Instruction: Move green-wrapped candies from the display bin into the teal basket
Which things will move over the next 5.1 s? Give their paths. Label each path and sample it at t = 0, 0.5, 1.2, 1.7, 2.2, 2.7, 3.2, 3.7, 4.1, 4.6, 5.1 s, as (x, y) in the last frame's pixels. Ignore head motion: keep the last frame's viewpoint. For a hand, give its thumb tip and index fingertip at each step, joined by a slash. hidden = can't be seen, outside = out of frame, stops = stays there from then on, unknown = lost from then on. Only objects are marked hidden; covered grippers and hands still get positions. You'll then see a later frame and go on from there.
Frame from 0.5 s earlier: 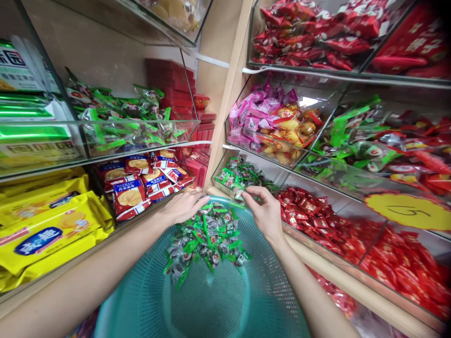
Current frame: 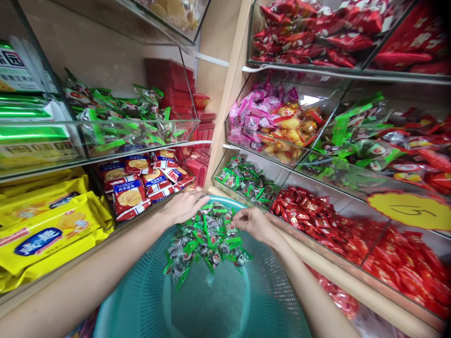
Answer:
green-wrapped candy: hidden hidden hidden (255, 198) (236, 212) hidden hidden hidden hidden hidden hidden
green-wrapped candy: hidden hidden hidden hidden hidden hidden hidden hidden hidden (251, 191) (233, 211)
right hand: (232, 223)/(233, 225) (229, 220)/(231, 223) (252, 202)/(246, 193) (259, 194)/(257, 181) (238, 206)/(242, 195) (230, 207)/(232, 198) (234, 236)/(242, 233) (251, 196)/(249, 196) (258, 191)/(254, 189) (256, 191)/(252, 191) (236, 212)/(234, 211)

